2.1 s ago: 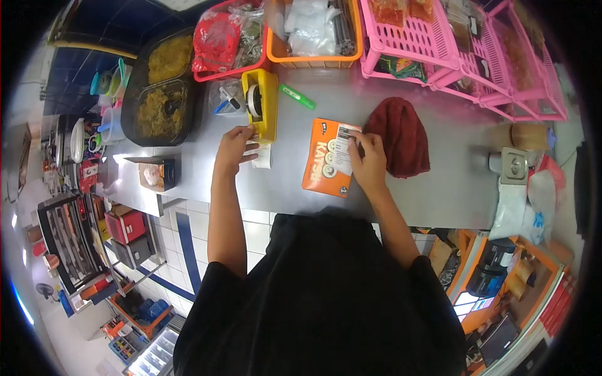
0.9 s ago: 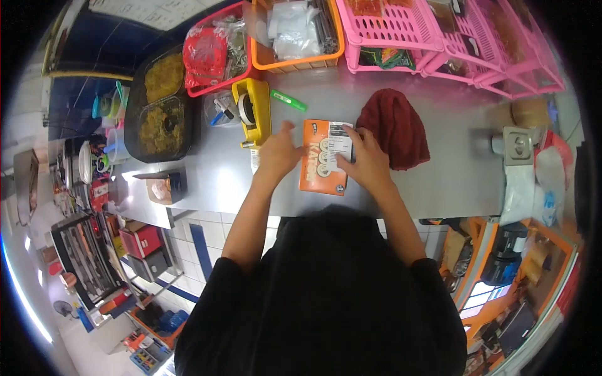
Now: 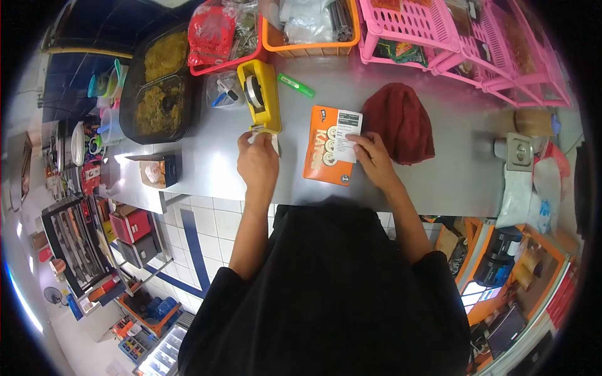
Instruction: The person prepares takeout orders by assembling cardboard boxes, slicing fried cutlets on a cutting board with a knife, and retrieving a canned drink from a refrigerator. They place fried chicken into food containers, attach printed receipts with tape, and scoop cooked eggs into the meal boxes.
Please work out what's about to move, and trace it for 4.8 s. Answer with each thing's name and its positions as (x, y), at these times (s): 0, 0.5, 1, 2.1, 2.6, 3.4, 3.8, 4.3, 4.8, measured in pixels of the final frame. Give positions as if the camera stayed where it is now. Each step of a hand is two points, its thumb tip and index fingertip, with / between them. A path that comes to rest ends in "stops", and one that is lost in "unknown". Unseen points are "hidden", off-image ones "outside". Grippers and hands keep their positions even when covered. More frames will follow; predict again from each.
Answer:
thin gray pen: hidden hidden hidden hidden hidden hidden hidden (222, 150) (243, 176)
left hand: (268, 137)/(267, 136) (340, 163)/(325, 153) (227, 87)/(221, 98) (239, 164)/(222, 161) (209, 158)/(191, 152) (228, 78)/(225, 78) (220, 83)/(219, 81) (225, 163)/(216, 163) (246, 180)/(244, 168)
right hand: (358, 149)/(350, 139) (350, 152)/(344, 139) (346, 165)/(345, 139) (379, 197)/(393, 187) (404, 190)/(424, 183) (378, 233)/(399, 228) (359, 198)/(380, 191) (401, 189)/(415, 180) (396, 180)/(407, 167)

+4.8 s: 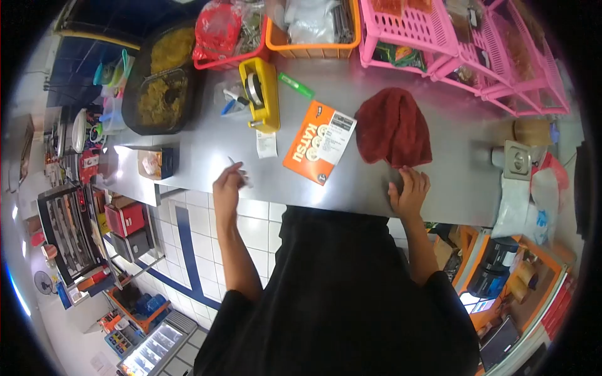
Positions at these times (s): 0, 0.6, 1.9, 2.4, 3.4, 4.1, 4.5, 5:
thin gray pen: (237, 170) (302, 179) (315, 164) (217, 133) hidden (229, 127) stops
open meal box with rice and fried chicken: (154, 163) (154, 163) (154, 163) (154, 163) (188, 158) (198, 158) (175, 154) (200, 163)
clear plastic sheet: hidden hidden hidden hidden hidden (239, 3) (181, 167) hidden
left hand: (239, 174)/(239, 162) (313, 164)/(312, 165) (314, 159)/(313, 155) (210, 160)/(205, 144) (187, 168)/(185, 163) (175, 165)/(175, 159) (166, 167)/(166, 159) (182, 148)/(183, 146)
right hand: (390, 182)/(402, 169) (389, 182)/(403, 170) (385, 193)/(399, 181) (385, 187)/(407, 181) (218, 46)/(226, 41) (215, 26)/(225, 23) (161, 160)/(161, 154) (478, 41)/(484, 47)

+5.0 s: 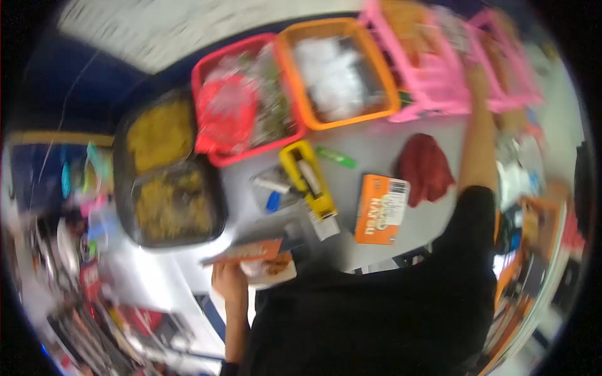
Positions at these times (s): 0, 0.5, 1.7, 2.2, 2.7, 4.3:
dark translucent food cover: (169, 169) (169, 169) (104, 133) (101, 107) (95, 111) (103, 101)
black serving scoop: (184, 195) (184, 195) (184, 197) (169, 182) (179, 193) (214, 225)
partly empty metal tray of scrambled eggs: (173, 203) (173, 203) (173, 203) (173, 203) (173, 203) (164, 229)
left hand: (234, 260)/(235, 257) (212, 276)/(208, 269) (76, 236)/(85, 231) (46, 227)/(33, 204) (50, 233)/(36, 212) (51, 224)/(39, 203)
right hand: (465, 62)/(469, 65) (444, 59)/(448, 59) (165, 229)/(166, 219) (154, 213)/(150, 209) (158, 218)/(158, 214) (195, 250)/(194, 246)

